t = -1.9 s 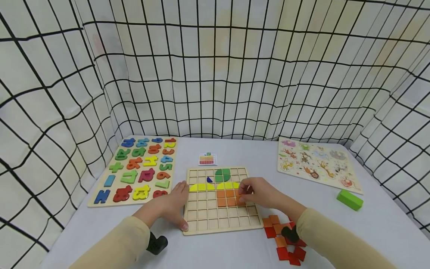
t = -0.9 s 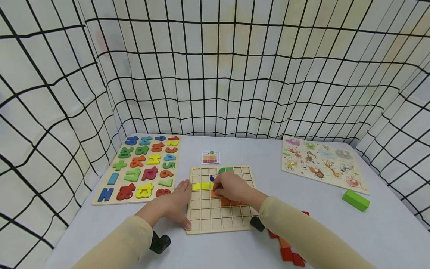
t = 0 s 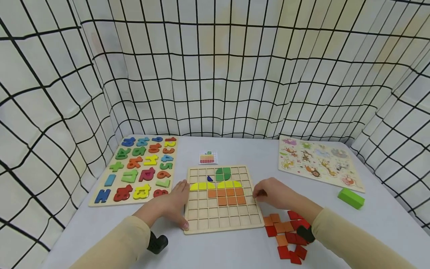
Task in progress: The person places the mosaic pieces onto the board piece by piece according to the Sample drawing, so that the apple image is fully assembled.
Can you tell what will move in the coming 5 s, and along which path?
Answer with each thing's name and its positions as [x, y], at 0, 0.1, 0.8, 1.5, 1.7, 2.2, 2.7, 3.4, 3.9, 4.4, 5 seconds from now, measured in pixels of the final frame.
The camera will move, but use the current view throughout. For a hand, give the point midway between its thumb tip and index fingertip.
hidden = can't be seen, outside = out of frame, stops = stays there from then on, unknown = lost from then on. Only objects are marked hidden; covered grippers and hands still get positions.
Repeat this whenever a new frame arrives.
orange square tile: [275, 218] [275, 218] [276, 219] [242, 200] [226, 199] [212, 201] stops
orange square tile: [268, 221] [268, 221] [268, 221] [268, 221] [268, 221] [268, 221] [268, 221] [268, 221] [269, 222] [270, 221] [231, 195]
right hand: [246, 200] [250, 204] [265, 217] [233, 200] [217, 198] [203, 200] [204, 203] [226, 198] [256, 220] [258, 220] [222, 195]

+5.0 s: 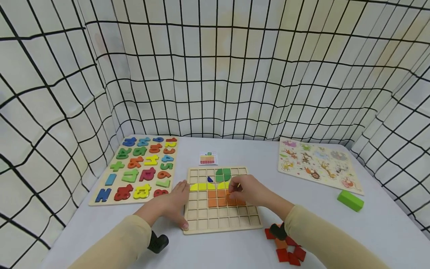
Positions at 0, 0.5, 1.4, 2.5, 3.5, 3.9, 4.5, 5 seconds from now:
orange square tile: [231, 196] [204, 194] stops
orange square tile: hidden hidden hidden [280, 229] [225, 201] [205, 202] stops
right hand: [222, 195] [195, 191] [196, 193] [267, 229] [216, 201] [196, 199] [194, 202] [202, 196]

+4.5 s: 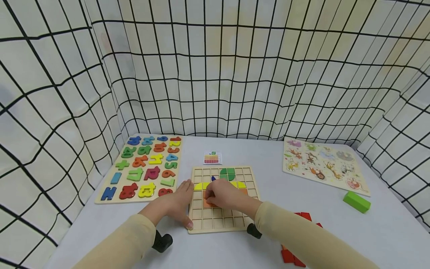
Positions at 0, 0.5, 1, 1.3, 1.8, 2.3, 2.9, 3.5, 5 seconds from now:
orange square tile: hidden hidden [292, 228] [292, 228] [292, 227] [262, 211] [202, 193] [197, 194] [198, 194]
right hand: [198, 201] [206, 196] [263, 204] [279, 221] [280, 228] [252, 209] [195, 190] [189, 192] [273, 237]

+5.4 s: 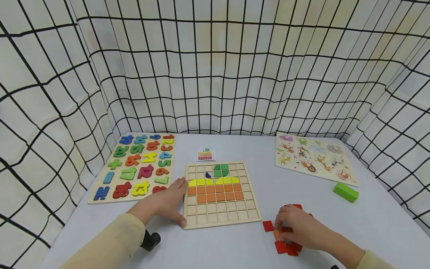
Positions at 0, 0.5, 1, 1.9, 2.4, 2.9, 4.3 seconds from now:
orange square tile: [277, 235] [259, 220] [203, 198] [192, 200] stops
right hand: [268, 236] [249, 221] [196, 197] [183, 197] [184, 197] [228, 194] [271, 208]

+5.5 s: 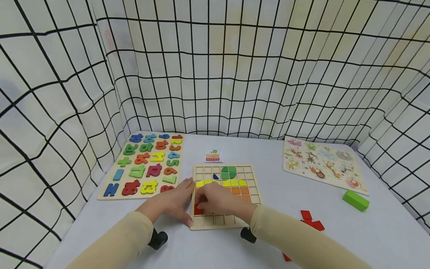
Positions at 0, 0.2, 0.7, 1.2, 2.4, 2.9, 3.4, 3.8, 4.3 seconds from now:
red square tile: [276, 231] [276, 231] [276, 231] [276, 231] [248, 217] [212, 208] [209, 210] stops
right hand: [189, 207] [189, 207] [192, 206] [241, 205] [239, 216] [204, 206] [200, 208] [202, 207] [256, 200]

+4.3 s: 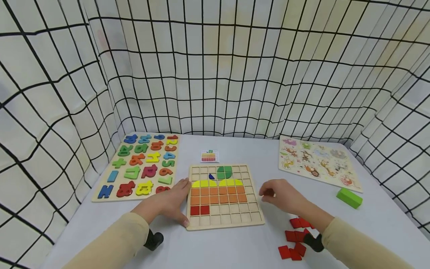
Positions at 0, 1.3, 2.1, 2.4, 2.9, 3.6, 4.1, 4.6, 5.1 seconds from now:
red square tile: hidden [286, 208] [225, 203] [215, 208] stops
red square tile: [302, 213] [302, 213] [302, 213] [302, 213] [302, 213] [302, 213] [302, 213] [302, 212] [265, 199]
right hand: [252, 199] [276, 207] [216, 201] [207, 205] [206, 207] [246, 200] [287, 211] [287, 211] [254, 200]

